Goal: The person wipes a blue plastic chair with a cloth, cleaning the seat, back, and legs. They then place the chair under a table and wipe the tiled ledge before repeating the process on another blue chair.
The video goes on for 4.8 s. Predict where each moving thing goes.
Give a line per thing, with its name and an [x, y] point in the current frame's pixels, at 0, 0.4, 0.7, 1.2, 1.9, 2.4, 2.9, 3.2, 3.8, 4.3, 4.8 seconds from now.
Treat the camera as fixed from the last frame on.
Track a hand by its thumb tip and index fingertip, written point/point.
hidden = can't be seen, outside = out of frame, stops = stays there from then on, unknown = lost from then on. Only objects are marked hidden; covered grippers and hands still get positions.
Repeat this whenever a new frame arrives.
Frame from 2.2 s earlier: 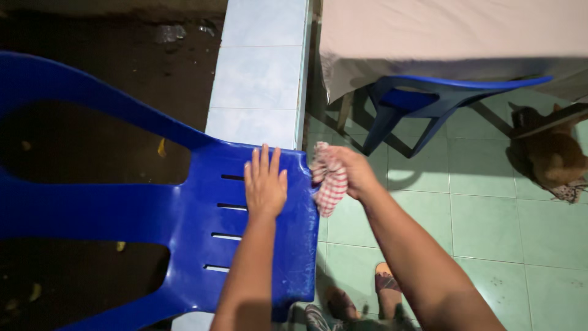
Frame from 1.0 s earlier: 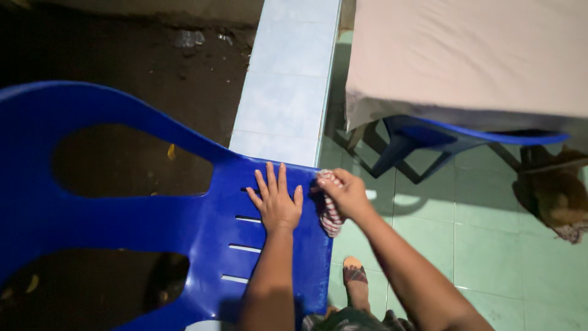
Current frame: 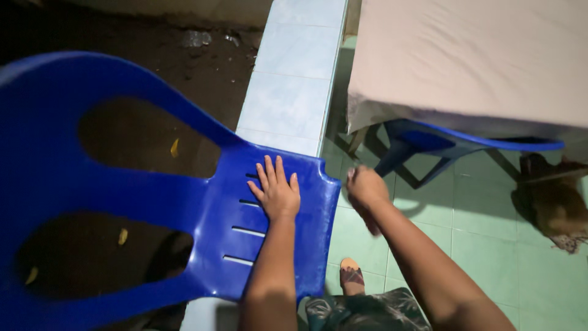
blue plastic chair: [202, 208] [202, 200] [203, 200] [215, 198] [222, 196] [224, 197] [224, 195] [226, 195] [224, 197] [208, 210] [196, 204]
red and white checkered cloth: [360, 202] [334, 179] [275, 207] [259, 173] [248, 165] [241, 167] [323, 158] [253, 167] [296, 148] [293, 153] [329, 201]
left hand: [294, 176]/[276, 158] [267, 205]/[248, 187] [202, 222]/[158, 228] [215, 213]/[173, 225] [223, 210]/[183, 224] [223, 210]/[183, 223] [222, 209]/[184, 222] [223, 209]/[184, 221] [216, 215]/[180, 223] [225, 254]/[183, 250] [147, 204]/[152, 199]
right hand: [348, 169]/[357, 173] [300, 174]/[298, 155] [248, 212]/[238, 202] [246, 186]/[259, 159] [257, 165]/[256, 156] [237, 197]/[227, 176] [306, 170]/[310, 153] [249, 192]/[242, 173] [287, 165]/[298, 137] [287, 170]/[293, 145] [328, 185]/[335, 180]

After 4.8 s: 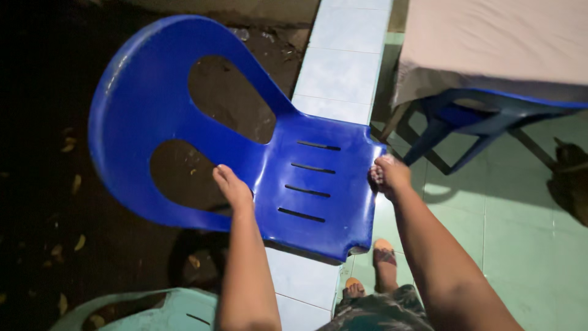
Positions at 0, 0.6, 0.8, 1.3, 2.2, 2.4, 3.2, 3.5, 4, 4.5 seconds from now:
blue plastic chair: [260, 170] [262, 169] [272, 168] [325, 165] [555, 238] [544, 238] [582, 270] outside outside outside
red and white checkered cloth: [378, 172] [380, 204] [395, 209] [432, 219] outside outside outside outside outside outside
left hand: [221, 165]/[220, 164] [225, 159]/[227, 164] [241, 158]/[236, 161] [311, 159]/[291, 152] [565, 194]/[549, 192] [580, 208]/[570, 203] [576, 183]/[581, 145] outside/[567, 278] outside [433, 233]/[503, 209]
right hand: [378, 157]/[384, 153] [383, 187]/[376, 188] [398, 188]/[385, 190] [437, 197]/[425, 198] outside outside outside outside unknown

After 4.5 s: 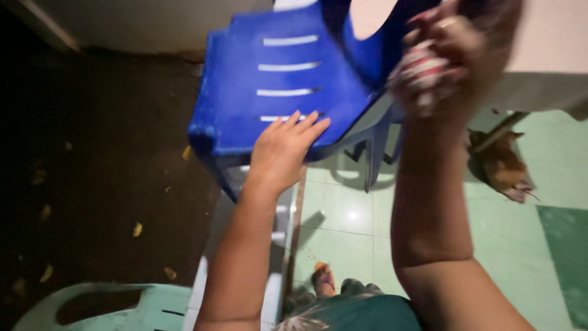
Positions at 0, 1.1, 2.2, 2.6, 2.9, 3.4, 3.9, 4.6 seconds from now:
blue plastic chair: [349, 78] [278, 123] [280, 125] [279, 123] [277, 123] [273, 121] [273, 115] [270, 105]
red and white checkered cloth: [423, 72] [288, 118] [301, 156] [299, 166] [287, 164] [285, 163] [306, 179] [297, 167]
left hand: [296, 147]/[327, 118] [252, 180]/[268, 159] [270, 174]/[260, 152] [283, 169]/[260, 148] [281, 168]/[269, 150] [276, 165]/[261, 152] [284, 186]/[276, 174] [293, 168]/[289, 150]
right hand: [447, 26]/outside [276, 108]/[292, 90] [310, 145]/[313, 147] [299, 163]/[301, 158] [287, 165]/[288, 154] [290, 167]/[287, 153] [306, 184]/[306, 170] [298, 177]/[299, 156]

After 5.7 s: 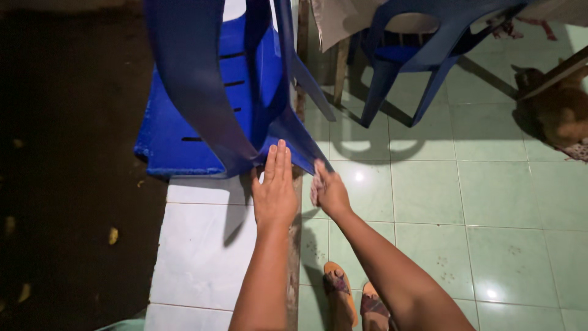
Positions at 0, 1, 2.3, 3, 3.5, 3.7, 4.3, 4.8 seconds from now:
red and white checkered cloth: [317, 184] [310, 144] [322, 171] [325, 181] [321, 181] [324, 182] [333, 174] [317, 164]
left hand: [284, 182]/[285, 149] [288, 173]/[288, 147] [298, 176]/[296, 148] [297, 176]/[296, 143] [302, 177]/[297, 144] [304, 177]/[297, 144] stops
right hand: [319, 185]/[312, 167] [310, 143]/[321, 133] [324, 176]/[321, 160] [326, 185]/[322, 167] [326, 186]/[324, 162] [326, 190]/[328, 165] [335, 175]/[334, 159] [321, 161]/[323, 150]

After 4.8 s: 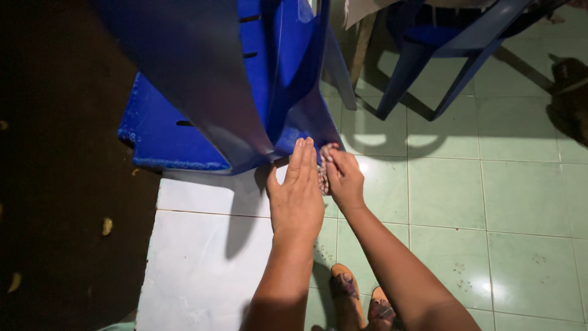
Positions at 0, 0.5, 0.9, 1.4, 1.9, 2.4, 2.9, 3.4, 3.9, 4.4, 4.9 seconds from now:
blue plastic chair: [255, 75] [255, 78] [251, 76] [256, 76] [256, 77] [252, 77] [254, 80] [258, 79] [261, 81] [257, 81] [232, 75]
red and white checkered cloth: [325, 167] [327, 176] [339, 189] [326, 153] [335, 164] [344, 176] [343, 190] [343, 191] [348, 194] [354, 212] [310, 136]
left hand: [310, 182]/[310, 149] [309, 179]/[307, 146] [306, 181]/[308, 145] [307, 180]/[309, 147] [308, 178]/[308, 145] [308, 179]/[308, 145] [308, 179]/[308, 146] [308, 177]/[310, 145] [310, 177]/[310, 146] [305, 181]/[310, 150] [294, 179]/[298, 152]
right hand: [330, 164]/[332, 152] [333, 171]/[330, 158] [343, 183]/[341, 171] [330, 147]/[334, 140] [339, 152]/[348, 146] [345, 167]/[358, 158] [338, 176]/[337, 178] [345, 176]/[346, 177] [349, 180]/[348, 191] [355, 216]/[352, 209] [319, 117]/[321, 117]

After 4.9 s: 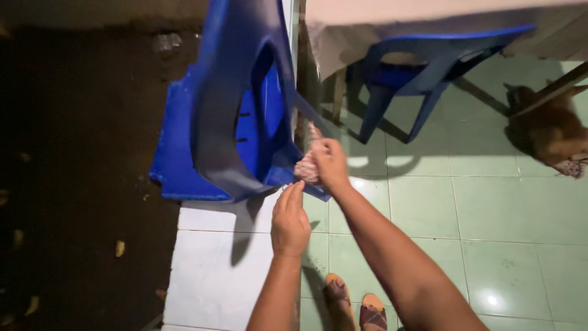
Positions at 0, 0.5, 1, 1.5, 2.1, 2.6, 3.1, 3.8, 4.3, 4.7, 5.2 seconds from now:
blue plastic chair: [243, 124] [241, 142] [250, 171] [255, 157] [253, 160] [262, 155] [249, 172] [236, 195] [228, 210] [230, 206] [230, 205]
red and white checkered cloth: [309, 164] [306, 171] [302, 178] [291, 176] [305, 158] [309, 160] [325, 154] [302, 183] [270, 158] [279, 158] [289, 161]
left hand: [298, 205]/[300, 182] [311, 189]/[311, 168] [331, 195]/[333, 178] [321, 196]/[323, 180] [332, 192]/[322, 171] [341, 184]/[327, 161] [341, 182]/[323, 156] [312, 182]/[294, 154] [305, 197]/[309, 182] [307, 196]/[311, 188] [309, 195]/[313, 183]
right hand: [315, 148]/[317, 147] [297, 189]/[297, 187] [313, 186]/[312, 185] [294, 178]/[286, 167] [305, 158]/[303, 140] [310, 158]/[308, 149] [332, 151]/[335, 138] [296, 178]/[281, 165] [270, 164]/[269, 155] [275, 163]/[274, 158] [286, 163]/[288, 158]

